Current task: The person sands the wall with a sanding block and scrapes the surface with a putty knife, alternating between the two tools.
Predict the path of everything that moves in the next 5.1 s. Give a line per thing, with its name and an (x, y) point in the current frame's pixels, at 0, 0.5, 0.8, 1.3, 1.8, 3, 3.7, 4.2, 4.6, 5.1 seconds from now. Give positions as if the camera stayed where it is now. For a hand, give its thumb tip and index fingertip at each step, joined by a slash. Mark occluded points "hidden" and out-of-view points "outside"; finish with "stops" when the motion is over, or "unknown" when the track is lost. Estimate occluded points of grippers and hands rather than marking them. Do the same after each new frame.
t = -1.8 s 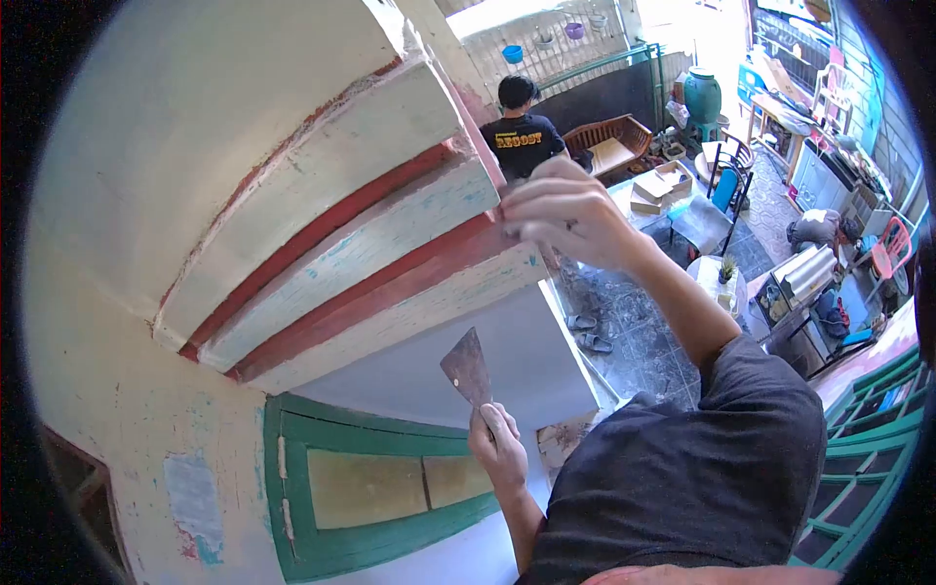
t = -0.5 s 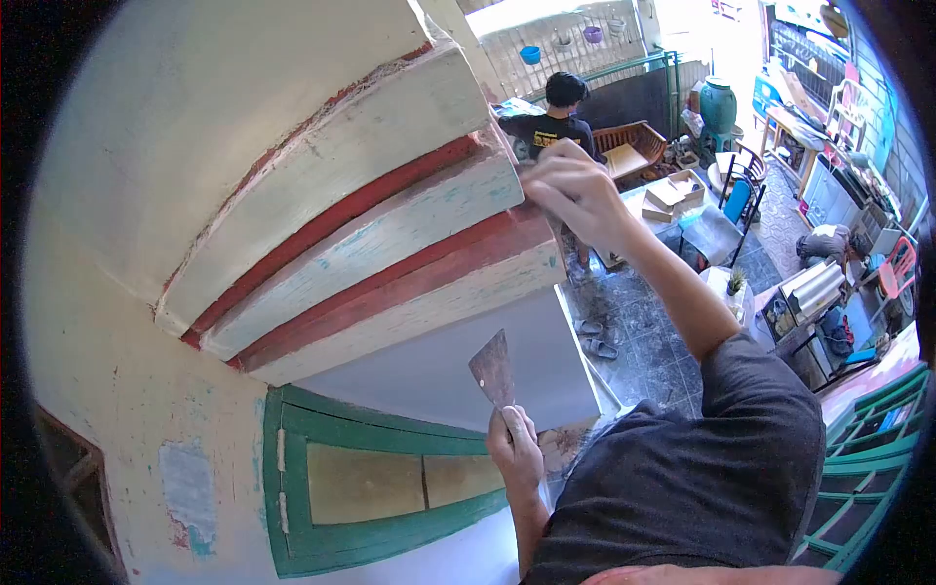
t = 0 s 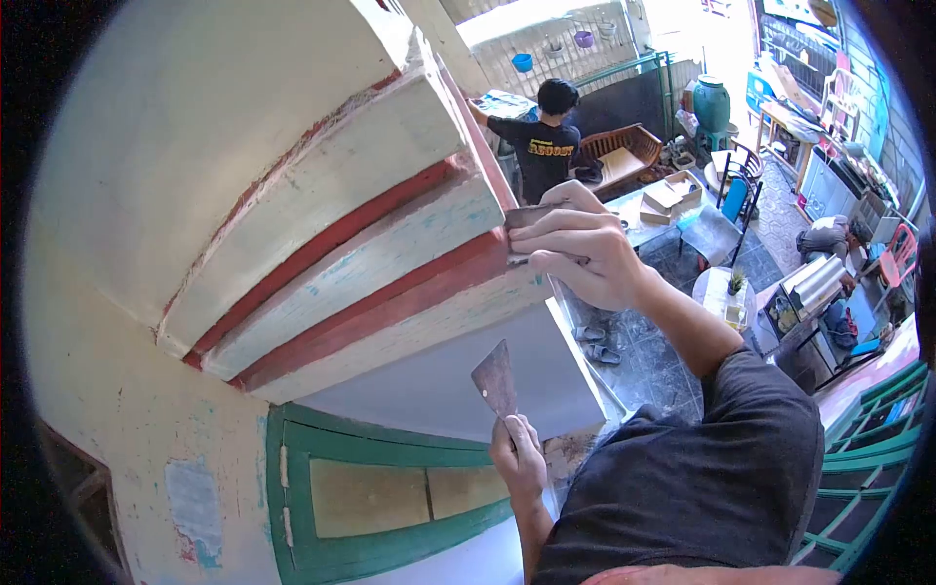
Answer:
putty knife with wooden handle: (500, 392) (507, 397) (518, 383) (518, 392) (512, 394) (491, 408) (469, 409) (438, 427) (440, 431) (434, 439)
dark folded sandpaper block: (525, 227) (497, 179) (508, 205) (514, 239) (507, 225) (529, 225) (478, 275) (491, 256) (460, 283) (456, 283)
left hand: (506, 417)/(528, 435) (516, 421)/(538, 438) (522, 410)/(543, 427) (526, 417)/(546, 433) (517, 421)/(540, 438) (492, 433)/(514, 451) (474, 435)/(493, 450) (446, 451)/(468, 463) (445, 454)/(468, 468) (444, 462)/(460, 469)
right hand: (531, 250)/(522, 243) (499, 188)/(497, 187) (518, 213)/(511, 212) (525, 265)/(523, 259) (523, 237)/(521, 237) (527, 248)/(532, 239) (450, 305)/(467, 299) (462, 283)/(479, 271) (459, 311)/(464, 288) (471, 302)/(461, 290)

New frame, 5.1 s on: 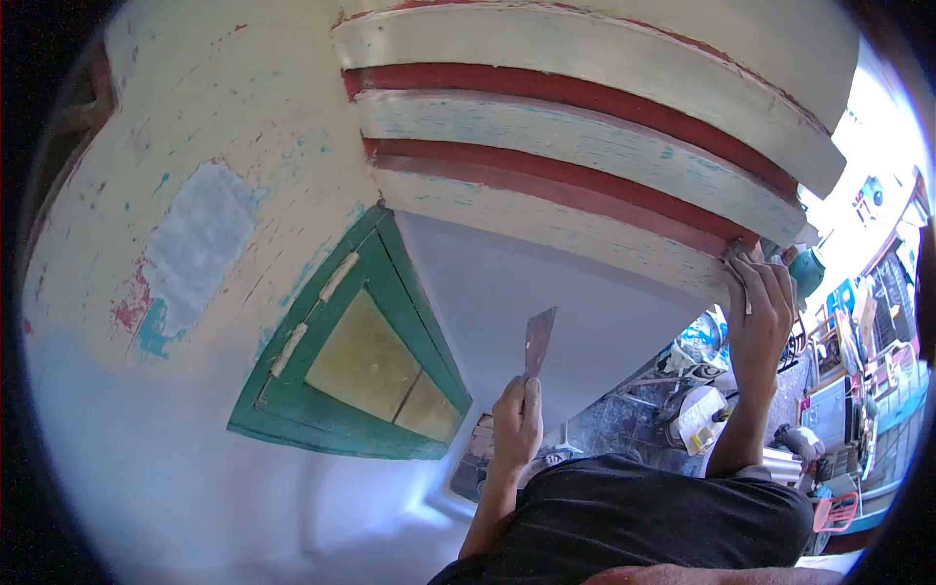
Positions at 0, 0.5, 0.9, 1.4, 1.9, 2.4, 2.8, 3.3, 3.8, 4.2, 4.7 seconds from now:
putty knife with wooden handle: (535, 355) (509, 360) (491, 365) (486, 357) (464, 355) (568, 364) (549, 362) (523, 375) (511, 357) (525, 351) (566, 310)
dark folded sandpaper block: (739, 254) (600, 209) (442, 163) (472, 172) (516, 300) (623, 372) (593, 391) (573, 393) (560, 388) (547, 402) (516, 394)
left hand: (532, 384)/(534, 400) (508, 388)/(513, 399) (490, 391)/(499, 412) (487, 383)/(498, 404) (476, 380)/(493, 393) (573, 391)/(555, 359) (569, 392)/(571, 394) (564, 394)/(556, 408) (537, 387)/(541, 397) (537, 396)/(547, 387) (513, 395)/(515, 378)
right hand: (736, 275)/(739, 261) (608, 237)/(594, 210) (382, 188)/(383, 182) (414, 205)/(415, 198) (535, 331)/(528, 308) (639, 342)/(614, 351) (598, 372)/(584, 369) (580, 383)/(583, 374) (568, 379)/(565, 379) (547, 355)/(528, 360) (562, 335)/(552, 328)

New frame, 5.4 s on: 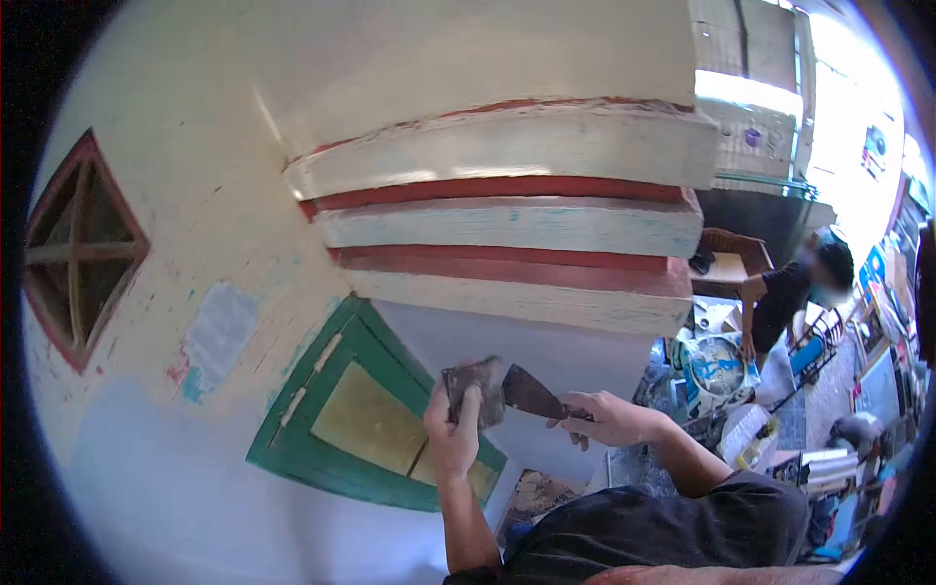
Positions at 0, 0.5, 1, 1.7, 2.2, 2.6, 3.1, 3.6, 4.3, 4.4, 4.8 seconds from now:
putty knife with wooden handle: (541, 401) (616, 338) (704, 158) (716, 47) (703, 28) (693, 24) (647, 19) (616, 27) (595, 21) (567, 30) (535, 31)
dark folded sandpaper block: (474, 390) (539, 332) (601, 267) (617, 257) (615, 258) (614, 259) (605, 263) (598, 267) (587, 270) (584, 266) (573, 264)
left hand: (469, 389)/(470, 370) (538, 323)/(550, 310) (602, 267)/(600, 243) (610, 276)/(602, 268) (607, 275)/(601, 266) (607, 276)/(599, 268) (599, 281)/(593, 272) (590, 285)/(586, 269) (579, 287)/(578, 273) (576, 283)/(576, 269) (568, 282)/(565, 269)
right hand: (565, 423)/(557, 410) (695, 392)/(656, 307) (710, 128)/(703, 127) (687, 56)/(700, 44) (676, 41)/(694, 27) (660, 39)/(677, 24) (622, 36)/(641, 18) (588, 52)/(610, 23) (570, 46)/(593, 20) (546, 58)/(567, 32) (505, 62)/(541, 39)

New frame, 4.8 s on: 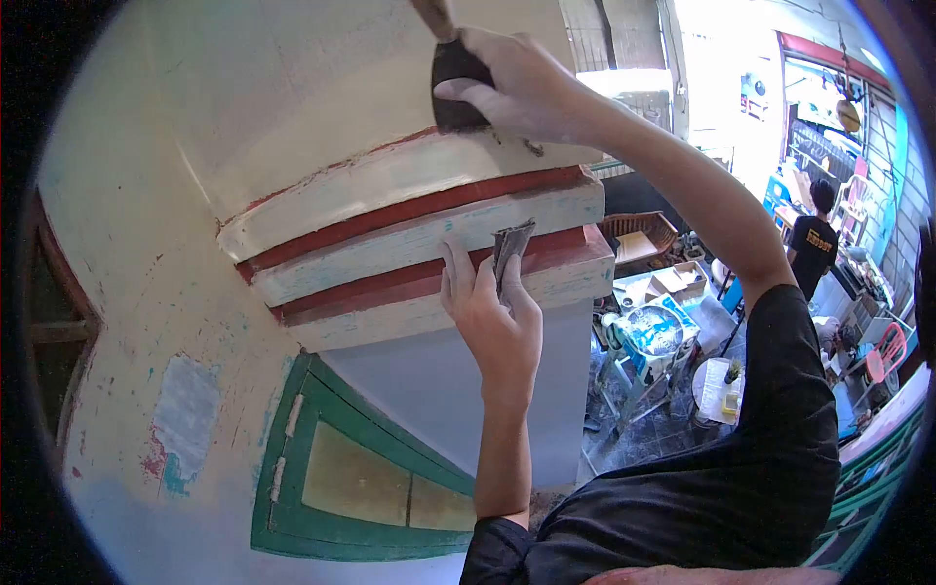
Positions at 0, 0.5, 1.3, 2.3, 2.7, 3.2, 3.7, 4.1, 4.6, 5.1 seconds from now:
putty knife with wooden handle: (455, 64) (480, 50) (578, 87) (389, 77) (356, 98) (336, 97) (303, 111) (288, 123) (261, 134) (240, 147)
dark folded sandpaper block: (510, 249) (510, 247) (347, 349) (433, 263) (416, 275) (382, 303) (417, 290) (408, 292) (415, 292) (404, 300)
left hand: (511, 263)/(504, 256) (508, 263)/(496, 249) (339, 349)/(336, 340) (430, 273)/(426, 263) (416, 281)/(413, 276) (380, 309)/(384, 300) (413, 297)/(412, 282) (404, 301)/(400, 287) (411, 302)/(401, 286) (400, 308)/(386, 289)
right hand: (435, 91)/(456, 71) (461, 71)/(473, 48) (546, 98)/(549, 86) (377, 108)/(391, 81) (349, 125)/(357, 94) (326, 130)/(337, 106) (298, 145)/(304, 112) (284, 149)/(291, 118) (260, 161)/(266, 134) (241, 178)/(247, 152)

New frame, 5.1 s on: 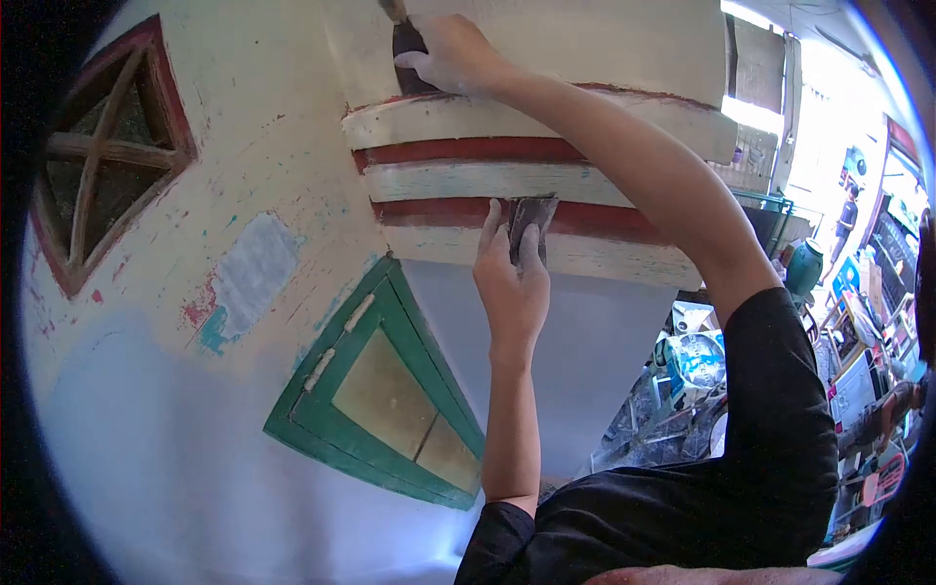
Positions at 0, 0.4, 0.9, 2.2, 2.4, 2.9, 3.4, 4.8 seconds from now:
putty knife with wooden handle: (407, 39) (371, 56) (353, 62) (404, 37) (424, 51) (525, 6) (826, 194) (775, 92)
dark folded sandpaper block: (531, 224) (511, 233) (490, 238) (505, 207) (519, 201) (369, 193) (493, 86) (438, 149)
left hand: (528, 229)/(516, 210) (505, 240)/(494, 223) (483, 249)/(468, 233) (496, 211)/(490, 200) (515, 206)/(507, 193) (385, 190)/(379, 197) (523, 107)/(493, 79) (457, 155)/(458, 170)
right hand: (401, 67)/(410, 47) (368, 76)/(378, 56) (347, 81)/(356, 63) (395, 58)/(396, 41) (423, 69)/(426, 50) (505, 16)/outside (803, 175)/(808, 171) (747, 83)/(749, 87)

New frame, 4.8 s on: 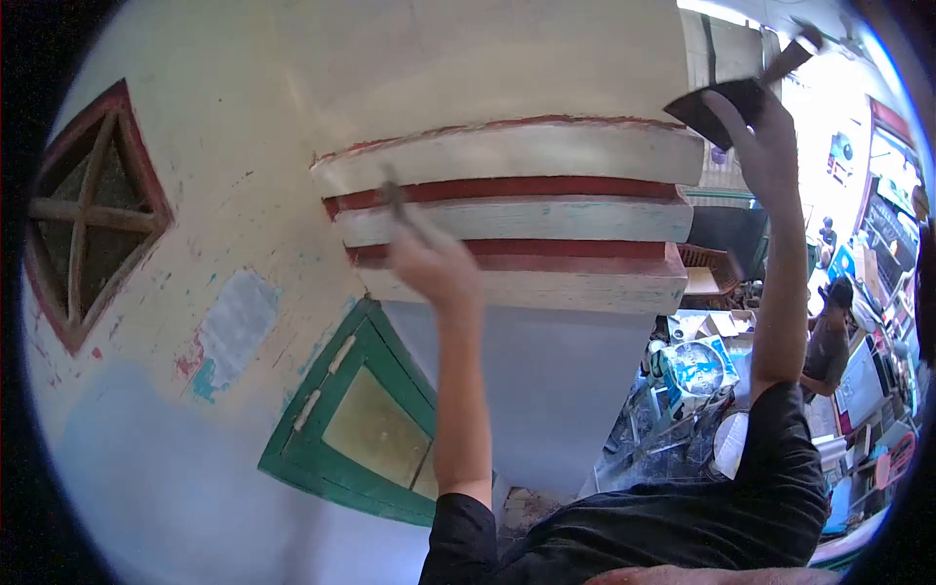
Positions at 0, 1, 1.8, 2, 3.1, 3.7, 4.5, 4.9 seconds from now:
putty knife with wooden handle: (743, 101) (640, 58) (714, 78) (715, 80) (597, 64) (644, 64) (652, 56) (577, 59)
dark folded sandpaper block: (395, 200) (373, 171) stops
left hand: (412, 206)/(418, 218) (391, 184)/(376, 180) (400, 189)/(377, 172) stops
right hand: (710, 96)/(714, 98) (618, 70)/(625, 48) (691, 90)/(691, 75) (695, 91)/(693, 77) (580, 77)/(587, 50) (620, 77)/(625, 58) (631, 78)/(629, 56) (560, 78)/(566, 54)

